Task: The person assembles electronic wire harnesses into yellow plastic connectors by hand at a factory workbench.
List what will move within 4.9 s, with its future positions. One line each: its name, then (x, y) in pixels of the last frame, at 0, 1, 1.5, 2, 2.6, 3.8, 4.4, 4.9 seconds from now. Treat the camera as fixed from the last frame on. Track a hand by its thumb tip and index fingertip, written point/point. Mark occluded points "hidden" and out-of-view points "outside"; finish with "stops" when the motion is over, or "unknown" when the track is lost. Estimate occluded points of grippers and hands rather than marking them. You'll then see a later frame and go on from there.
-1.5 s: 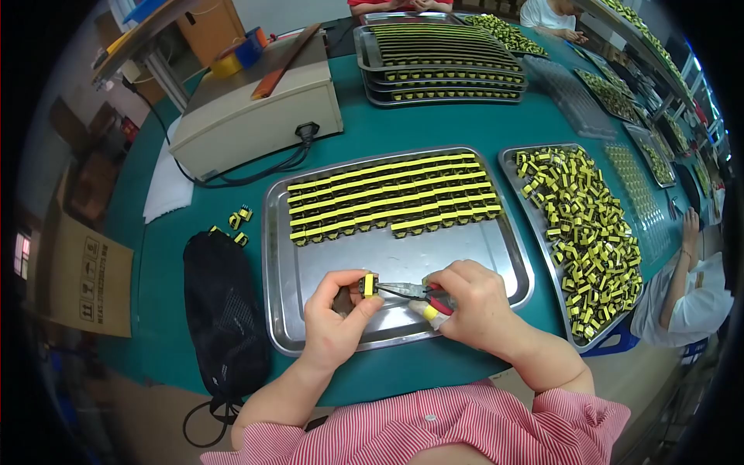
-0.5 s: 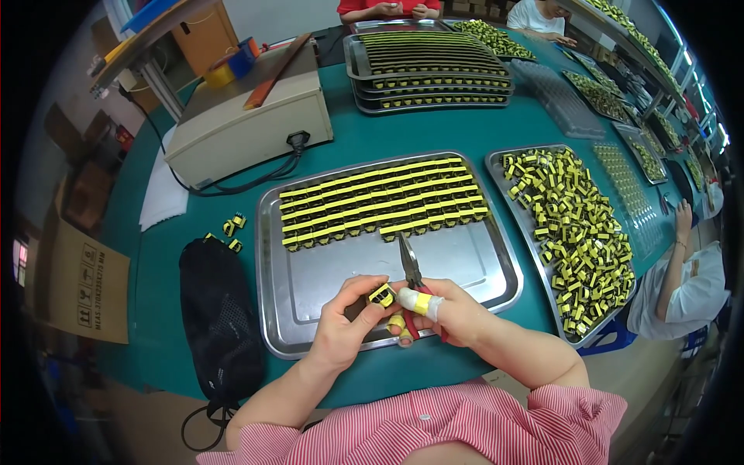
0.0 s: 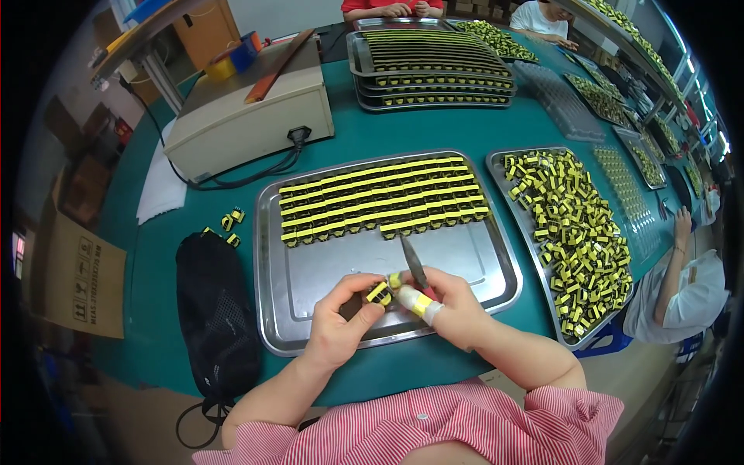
red-handled needle-nose pliers: (420, 277) (411, 291) (407, 289) (420, 275) (408, 335) (384, 359) (386, 365) (394, 356)
small flat brown block: (351, 306) (334, 303) (335, 300) (354, 308) (354, 319) (360, 330) (366, 332) (348, 316)
yellow and black connector: (379, 294) (359, 287) (357, 283) (382, 295) (381, 316) (374, 328) (374, 332) (384, 322)
left hand: (382, 311)/(383, 283) (367, 303)/(353, 280) (370, 299)/(353, 278) (381, 311)/(383, 282) (309, 276)/(366, 266) (323, 295)/(386, 274) (329, 284)/(392, 277) (333, 286)/(356, 267)
right hand: (400, 298)/(391, 290) (420, 299)/(425, 277) (411, 297)/(418, 277) (402, 295)/(381, 294) (408, 326)/(391, 303) (397, 343)/(381, 323) (392, 348)/(380, 328) (400, 340)/(394, 319)

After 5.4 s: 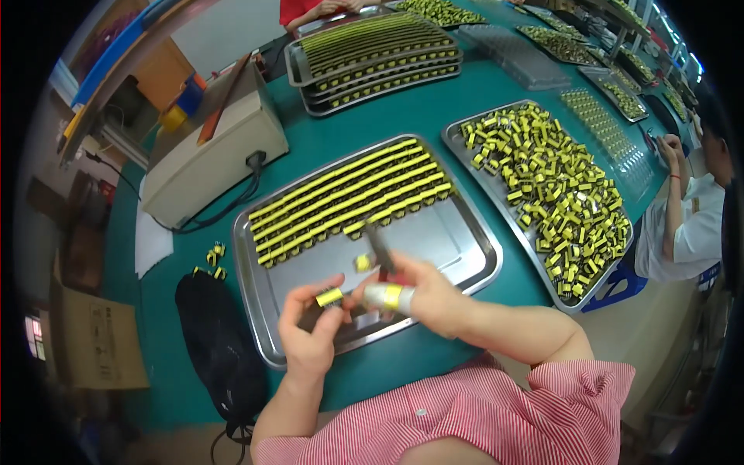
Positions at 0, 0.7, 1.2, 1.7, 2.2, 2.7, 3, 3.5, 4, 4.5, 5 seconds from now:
red-handled needle-nose pliers: (386, 263) (458, 210) (447, 221) (532, 185) (541, 179) (342, 327) (353, 298) (374, 290) (375, 287) (377, 286) (380, 280)
small flat brown block: (310, 317) hidden hidden (321, 317) (331, 332) (334, 336) (336, 339) (336, 332) (338, 330) (333, 320) (334, 319)
yellow and black connector: (329, 298) (333, 243) stops
yellow and black connector: hidden hidden hidden hidden hidden hidden (337, 306) (353, 310) stops
left hand: (339, 310)/(329, 286) (334, 252)/(326, 239) (336, 246)/(334, 237) (335, 310)/(334, 294) (346, 327)/(344, 314) (331, 318)/(343, 304) (335, 312)/(342, 294) (349, 318)/(356, 296) (350, 315)/(357, 297) (351, 314)/(354, 292) (357, 322)/(353, 291)
right hand: (367, 293)/(358, 264) (419, 235)/(416, 204) (408, 252)/(410, 218) (538, 203)/(540, 183) (548, 194)/(549, 176) (357, 338)/(328, 317) (357, 316)/(343, 293) (368, 315)/(361, 292) (370, 312)/(367, 291) (370, 311)/(366, 281) (366, 316)/(355, 302)

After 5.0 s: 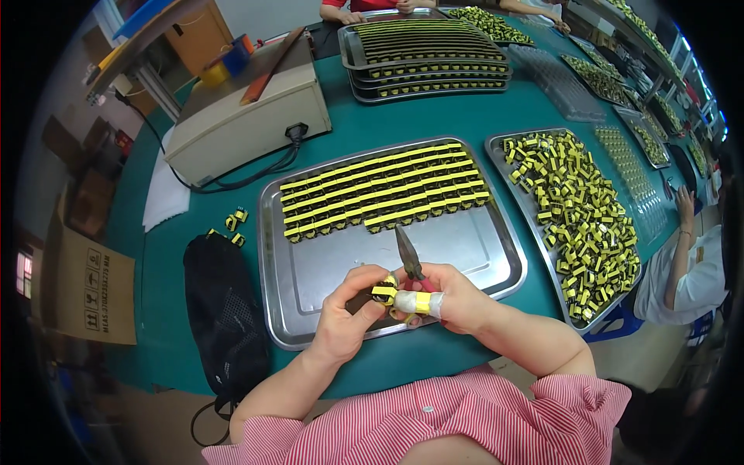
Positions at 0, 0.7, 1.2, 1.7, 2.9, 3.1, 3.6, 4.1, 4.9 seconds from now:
red-handled needle-nose pliers: (414, 270) (393, 345) (386, 347) (387, 353) (387, 357) (387, 358) (385, 360) (402, 348) (480, 228)
small flat brown block: (359, 302) (354, 318) (360, 318) (362, 322) (365, 323) (366, 323) (370, 318) (333, 305) hidden
yellow and black connector: (384, 292) (378, 317) (377, 318) (375, 322) (375, 330) (376, 330) (374, 332) (390, 316) (353, 247)
left hand: (383, 308)/(384, 277) (304, 280)/(370, 261) (325, 295)/(383, 264) (320, 284)/(387, 264) (325, 287)/(387, 270) (328, 288)/(390, 271) (339, 289)/(398, 285) (324, 272)/(342, 260) (354, 261)/(345, 237)
right hand: (396, 304)/(383, 288) (407, 329)/(387, 310) (404, 334)/(386, 313) (404, 337)/(384, 319) (399, 348)/(382, 330) (399, 349)/(384, 331) (395, 351)/(380, 330) (414, 336)/(394, 317) (446, 250)/(434, 228)

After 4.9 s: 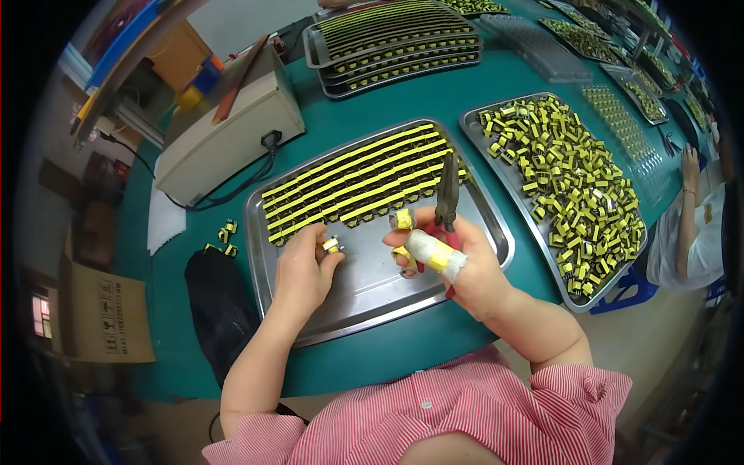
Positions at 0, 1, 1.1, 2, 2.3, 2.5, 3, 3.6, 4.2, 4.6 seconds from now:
red-handled needle-nose pliers: (446, 212) (450, 198) (447, 194) (559, 208) (461, 227) (328, 313) (406, 194) (376, 263) stops
small flat brown block: hidden hidden hidden (326, 319) (329, 317) (323, 329) (319, 326) (318, 302) (314, 291) (312, 291)
yellow and black connector: (332, 245) hidden hidden (334, 227) stops
yellow and black connector: hidden hidden hidden hidden hidden hidden (320, 292) (329, 276) stops
left hand: (338, 258)/(326, 236) (325, 236)/(323, 221) (322, 238)/(317, 221) (345, 316)/(349, 302) (354, 314)/(354, 290) (328, 299)/(328, 281) (313, 304)/(325, 275) (333, 289)/(331, 264) (341, 288)/(330, 262) (342, 287)/(331, 264)
right hand: (410, 239)/(399, 218) (409, 226)/(408, 205) (406, 217)/(406, 201) (569, 228)/(570, 207) (478, 252)/(477, 223) (369, 321)/(353, 300) (389, 193)/(371, 220) (388, 271)/(392, 240) (393, 268)/(397, 242) (395, 269)/(396, 243)

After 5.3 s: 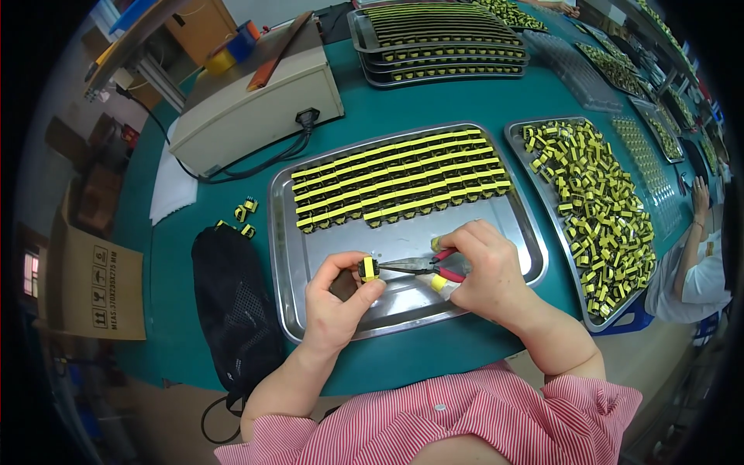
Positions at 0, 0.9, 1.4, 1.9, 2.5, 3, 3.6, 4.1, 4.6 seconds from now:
red-handled needle-nose pliers: (424, 265) (431, 265) (424, 264) (425, 268) (439, 254) (433, 259) (417, 325) (414, 336) (404, 344)
small flat brown block: (343, 285) (347, 292) (348, 286) (350, 289) (362, 289) (375, 294) (368, 309) (369, 312) (375, 316)
yellow and black connector: (369, 269) (376, 275) (373, 271) (375, 274) (381, 271) (402, 283) (393, 306) (394, 309) (391, 315)
left hand: (382, 285)/(368, 259) (389, 293)/(372, 270) (385, 288)/(371, 262) (390, 290)/(372, 266) (385, 282)/(382, 258) (403, 300)/(403, 265) (313, 268)/(383, 249) (318, 276)/(388, 252) (334, 284)/(401, 256)
right hand: (440, 273)/(445, 247) (451, 270)/(452, 250) (431, 274)/(443, 246) (442, 275)/(447, 252) (424, 271)/(428, 255) (413, 273)/(400, 282) (421, 316)/(403, 298) (419, 316)/(404, 305) (415, 327)/(397, 309)

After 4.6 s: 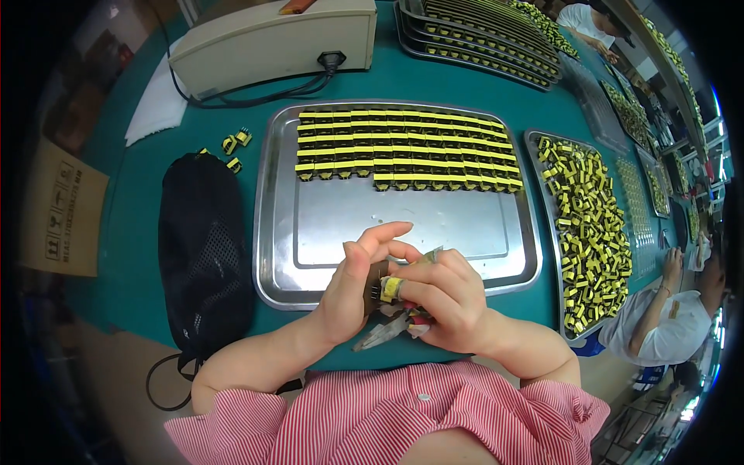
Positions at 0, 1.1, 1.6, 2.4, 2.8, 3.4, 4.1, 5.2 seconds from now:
red-handled needle-nose pliers: (399, 324) (392, 328) (391, 336) (397, 331) (400, 327) (410, 319) (400, 333) (453, 254)
small flat brown block: (374, 288) (380, 287) (382, 285) (373, 287) (381, 288) (378, 288) (384, 281) (369, 271)
yellow and black connector: (388, 289) (384, 296) (384, 301) (383, 297) (387, 294) (391, 290) (387, 300) (411, 264)
left hand: (343, 243)/(407, 228) (355, 240)/(407, 237) (355, 249)/(411, 239) (337, 225)/(406, 235) (348, 240)/(415, 253) (340, 234)/(413, 243) (358, 248)/(417, 251) (402, 280)/(413, 237)
right hand: (409, 307)/(401, 284) (407, 320)/(393, 298) (409, 323)/(398, 298) (407, 322)/(392, 298) (410, 317)/(393, 293) (407, 312)/(402, 288) (408, 326)/(397, 301) (422, 279)/(414, 236)

